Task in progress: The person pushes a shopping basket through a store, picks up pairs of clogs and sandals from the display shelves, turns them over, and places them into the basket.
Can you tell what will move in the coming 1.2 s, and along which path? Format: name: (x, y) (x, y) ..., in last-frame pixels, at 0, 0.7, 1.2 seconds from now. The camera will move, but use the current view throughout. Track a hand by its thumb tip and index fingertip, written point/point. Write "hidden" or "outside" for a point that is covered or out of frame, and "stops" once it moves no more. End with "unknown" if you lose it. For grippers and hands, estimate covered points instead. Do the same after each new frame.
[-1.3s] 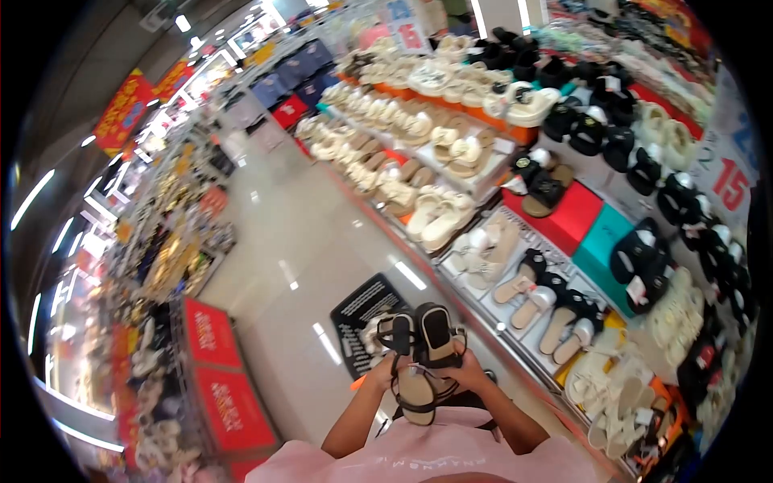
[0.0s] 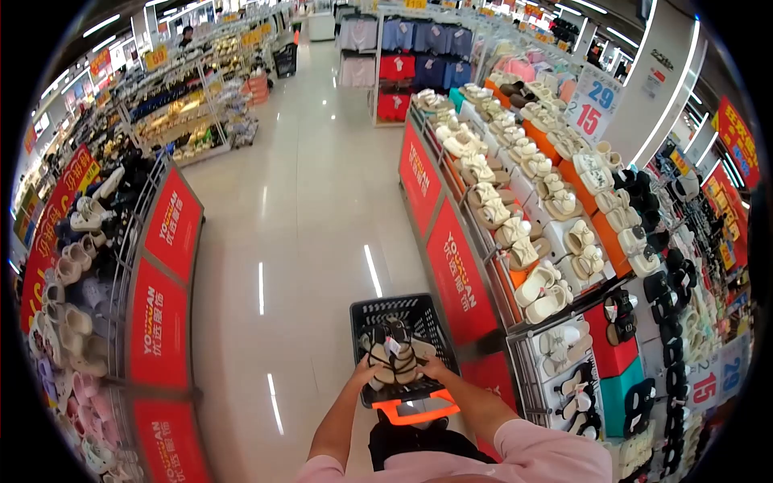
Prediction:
black shopping basket with orange handle: (402, 347) (399, 344) (393, 328)
pair of black and tan strappy sandals: (396, 359) (387, 319) (387, 319)
left hand: (387, 363)/(373, 352) (416, 419)/(412, 414) (414, 390)/(412, 385)
right hand: (412, 369)/(420, 355) (433, 400)/(438, 402) (428, 371)/(433, 372)

